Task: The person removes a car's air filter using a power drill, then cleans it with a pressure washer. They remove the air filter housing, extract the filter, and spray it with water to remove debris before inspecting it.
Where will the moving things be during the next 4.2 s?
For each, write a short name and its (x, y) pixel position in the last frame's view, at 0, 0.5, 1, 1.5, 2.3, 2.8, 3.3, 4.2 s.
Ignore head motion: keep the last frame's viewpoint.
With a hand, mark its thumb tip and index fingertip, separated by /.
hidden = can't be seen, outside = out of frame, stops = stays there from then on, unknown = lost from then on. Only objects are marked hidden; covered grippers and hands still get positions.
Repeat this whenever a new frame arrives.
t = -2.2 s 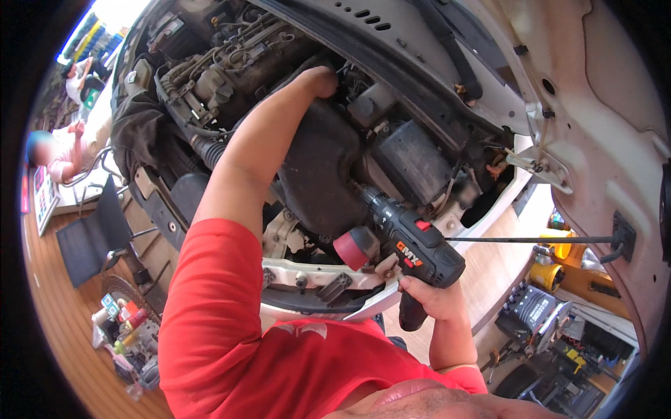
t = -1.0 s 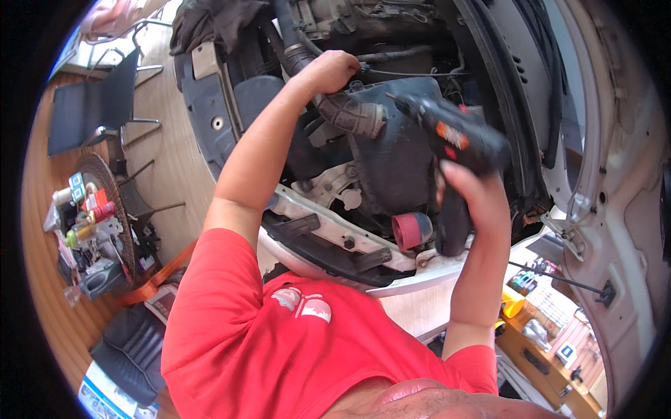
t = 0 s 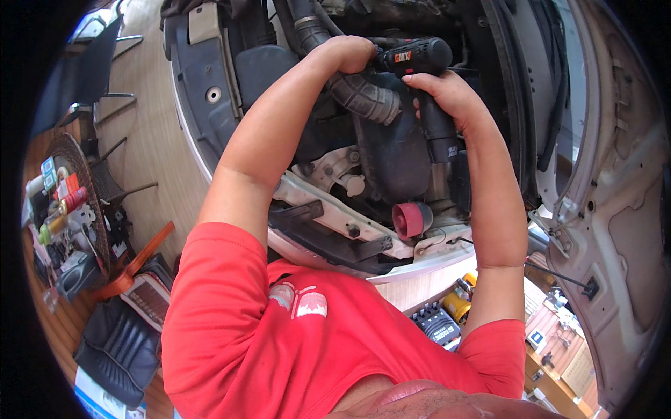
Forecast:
black cordless power drill: (421, 65) (421, 60) (422, 60) (424, 65) (423, 65) (424, 64) (428, 66) (431, 88)
left hand: (358, 64)/(369, 63) (361, 62)/(372, 60) (361, 63)/(372, 59) (360, 63)/(370, 60) (361, 62)/(372, 61) (358, 63)/(373, 61) (359, 60)/(368, 60) (350, 60)/(349, 61)

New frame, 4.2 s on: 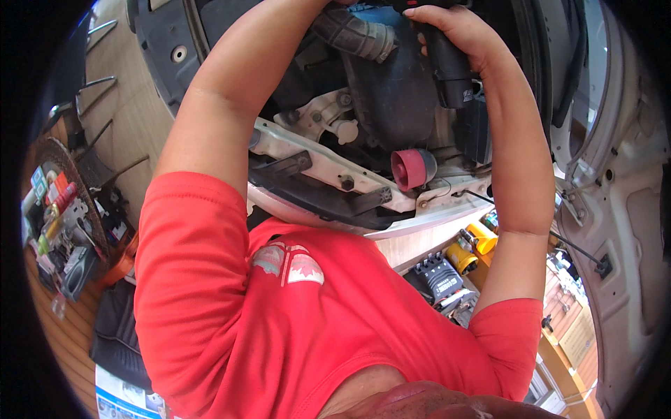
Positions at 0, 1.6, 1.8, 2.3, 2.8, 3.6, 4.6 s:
black cordless power drill: (438, 26) (489, 82) (491, 161) (462, 212) (466, 231) (428, 194) (409, 224)
left hand: (345, 5)/(345, 6) (361, 6)/(365, 8) (354, 7)/(348, 7) (550, 53)/(550, 46) (543, 38)/(543, 29) (254, 109)/(251, 94) (250, 108)/(248, 92)
right hand: (411, 15)/(407, 17) (473, 102)/(461, 94) (477, 187)/(472, 164) (449, 235)/(450, 210) (452, 253)/(450, 225) (426, 208)/(411, 187) (394, 249)/(394, 220)

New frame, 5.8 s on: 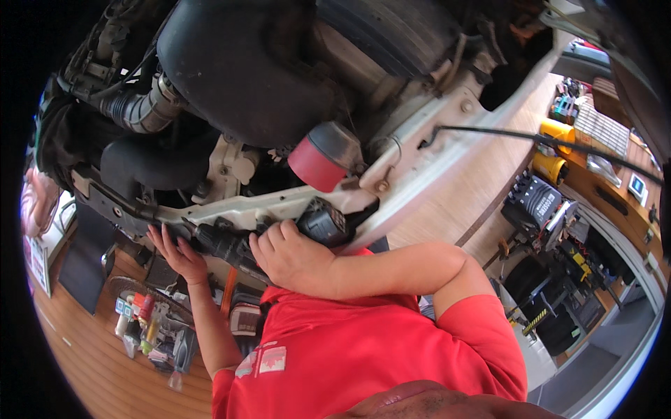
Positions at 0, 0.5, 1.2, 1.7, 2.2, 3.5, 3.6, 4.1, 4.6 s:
black cordless power drill: (247, 251) (256, 254) stops
black air filter housing cover: (243, 68) (243, 68) (243, 68) (243, 68) (235, 74) (199, 59) (167, 63) (132, 75) (126, 88)
pleated air filter with black frame: hidden hidden hidden hidden hidden (177, 148) (177, 148) (177, 148) (158, 148)
ribbed air intake hose: (142, 111) (142, 111) (142, 111) (142, 111) (126, 120) (122, 108) (114, 111) (114, 112) (102, 130)
left hand: (177, 237)/(163, 223) (182, 243)/(165, 228) (184, 238)/(170, 223) (168, 221)/(142, 215) (181, 107)/(169, 59) (124, 98)/(117, 64) (114, 100)/(107, 68) (101, 105)/(103, 77) (98, 113)/(93, 70)
right hand: (272, 258)/(256, 234) (280, 264)/(266, 239) (286, 255)/(266, 234) (285, 248)/(251, 198) (288, 131)/(285, 34) (300, 9)/(274, 35) outside/(285, 10) (304, 81)/(318, 72) (311, 68)/(318, 58)

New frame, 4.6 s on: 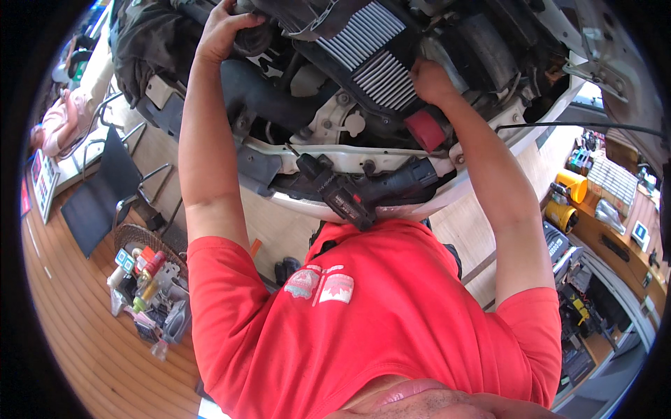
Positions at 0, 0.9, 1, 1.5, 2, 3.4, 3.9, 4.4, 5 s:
black air filter housing cover: (304, 15) (292, 8) (292, 10) (292, 11) (276, 8) (508, 200) hidden hidden hidden
pleated air filter with black frame: (371, 54) (362, 47) (364, 50) (362, 46) (343, 39) (518, 344) (526, 333) (537, 347) (523, 327)
left hand: (260, 18)/outside (242, 21)/(250, 3) (241, 23)/(250, 5) (242, 22)/(251, 5) (245, 17)/outside (468, 251)/(474, 230) (502, 270)/(499, 260) (515, 263)/(512, 264) (493, 256)/(493, 259)
right hand: (409, 74)/(413, 69) (399, 77)/(408, 70) (397, 86)/(405, 77) (401, 81)/(415, 62) (422, 37)/(436, 26) (493, 326)/(498, 330) (476, 312)/(483, 313) (443, 310)/(448, 317) (436, 284)/(433, 289)

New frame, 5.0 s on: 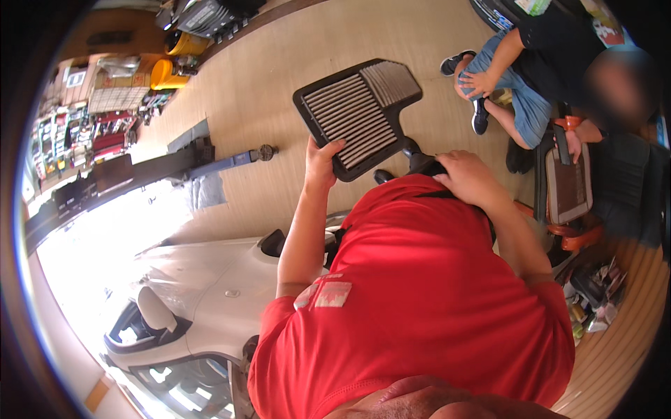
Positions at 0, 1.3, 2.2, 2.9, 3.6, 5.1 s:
pleated air filter with black frame: (354, 115) (362, 123) (360, 91) (251, 57) (172, 59) (109, 157)
left hand: (341, 142)/(339, 121) (344, 141)/(343, 124) (345, 108)/(344, 98) (232, 93)/(243, 83) (143, 97)/(157, 88) (108, 163)/(110, 165)
right hand: (438, 177)/(445, 166) (430, 146)/(432, 127) (415, 115)/(395, 98) (294, 12)/(265, 1) (186, 27)/(182, 29) (102, 126)/(106, 124)

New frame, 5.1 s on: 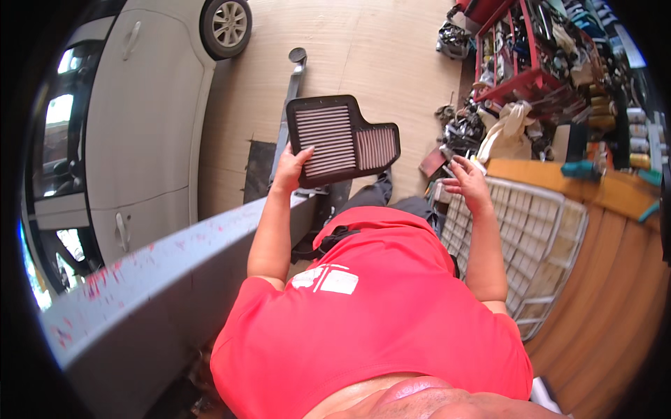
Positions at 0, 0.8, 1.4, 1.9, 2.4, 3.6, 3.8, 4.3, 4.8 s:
pleated air filter with black frame: (338, 140) outside outside outside outside hidden hidden hidden hidden
left hand: (313, 146)/(310, 138) outside outside outside outside unknown
right hand: (453, 160)/(453, 156) outside outside unknown

